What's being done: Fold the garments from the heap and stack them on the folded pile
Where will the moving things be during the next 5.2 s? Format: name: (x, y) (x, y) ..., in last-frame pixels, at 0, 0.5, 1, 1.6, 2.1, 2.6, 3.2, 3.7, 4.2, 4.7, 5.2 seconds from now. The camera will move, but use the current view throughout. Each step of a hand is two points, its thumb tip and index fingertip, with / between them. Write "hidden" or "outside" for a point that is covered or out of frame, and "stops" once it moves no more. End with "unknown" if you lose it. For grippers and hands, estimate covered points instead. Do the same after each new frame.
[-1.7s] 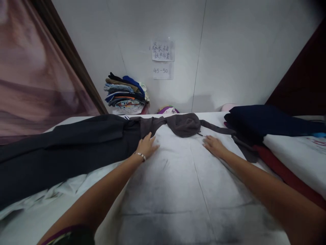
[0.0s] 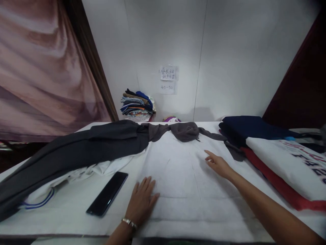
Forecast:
white hoodie with gray sleeves and hood: (184, 167) (178, 164) (177, 165) (182, 166) (182, 164) (183, 162) (184, 164) (190, 164) (178, 160) (176, 161) (179, 158)
left hand: (156, 194)/(155, 181) (153, 198)/(154, 181) (153, 198)/(154, 180) (153, 197)/(154, 181) (155, 194)/(154, 181) (155, 194)/(154, 181) (202, 165)/(194, 154) (192, 122)/(191, 123) (166, 96)/(168, 97) (162, 101)/(164, 102) (176, 139)/(176, 135)
right hand: (207, 161)/(204, 150) (185, 129)/(184, 126) (186, 136)/(184, 135) (230, 148)/(227, 143) (234, 141)/(234, 140) (207, 165)/(198, 159) (229, 170)/(227, 160) (240, 179)/(241, 169) unknown

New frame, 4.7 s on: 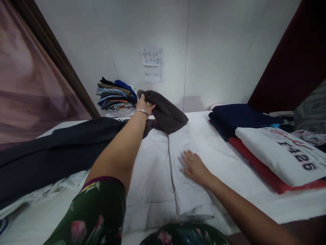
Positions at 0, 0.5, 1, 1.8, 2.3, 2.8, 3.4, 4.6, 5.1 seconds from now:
left hand: (142, 93)/(146, 94) (161, 141)/(161, 136) (186, 191)/(182, 184) (188, 184)/(184, 188) (185, 178)/(185, 166) (186, 179)/(185, 166) (186, 178)/(186, 166) (184, 181)/(185, 182) (181, 172)/(181, 172)
right hand: (182, 171)/(179, 159) (191, 150)/(188, 147) (190, 142)/(192, 136) (188, 145)/(193, 135) (185, 127)/(188, 123) (174, 128)/(174, 120) (175, 117)/(175, 113) unknown

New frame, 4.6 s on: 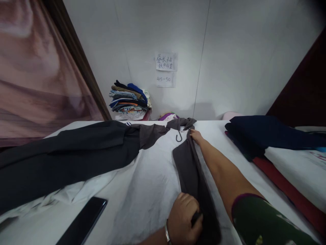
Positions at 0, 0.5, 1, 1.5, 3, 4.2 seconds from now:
white hoodie with gray sleeves and hood: (176, 174) (176, 176) (177, 175) (176, 174) (172, 177) (174, 183)
left hand: (200, 217)/(201, 219) (195, 202)/(196, 202) (182, 145)/(179, 144) (174, 148)/(171, 145) (187, 187)/(174, 172) outside/(217, 243)

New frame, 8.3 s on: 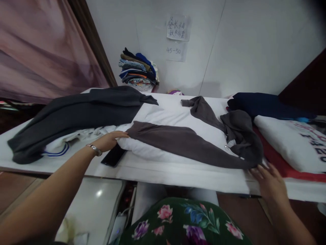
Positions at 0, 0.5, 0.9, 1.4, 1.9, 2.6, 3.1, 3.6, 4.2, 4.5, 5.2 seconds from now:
left hand: (120, 140)/(128, 137) (124, 145)/(119, 142) (120, 143)/(121, 139) (143, 142)/(144, 137) (159, 145)/(160, 142) (189, 142)/(188, 145) (190, 133)/(189, 134) (211, 167)/(215, 162) (208, 158)/(209, 156) (196, 136)/(196, 135) (189, 123)/(187, 124)

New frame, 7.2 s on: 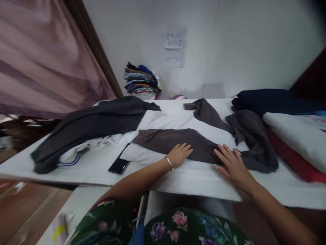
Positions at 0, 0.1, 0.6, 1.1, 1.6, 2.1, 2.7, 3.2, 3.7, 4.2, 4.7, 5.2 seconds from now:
left hand: (184, 155)/(193, 150) (179, 153)/(187, 148) (145, 149)/(153, 140) (159, 140)/(155, 134) (164, 135)/(160, 129) (165, 136)/(162, 131) unknown
right hand: (217, 167)/(214, 152) (212, 166)/(209, 152) (212, 168)/(209, 154) (203, 154)/(201, 143) (202, 155)/(202, 144) (201, 153)/(201, 143) (213, 144)/(214, 138) (198, 130)/(198, 124) (194, 130)/(195, 126) stops

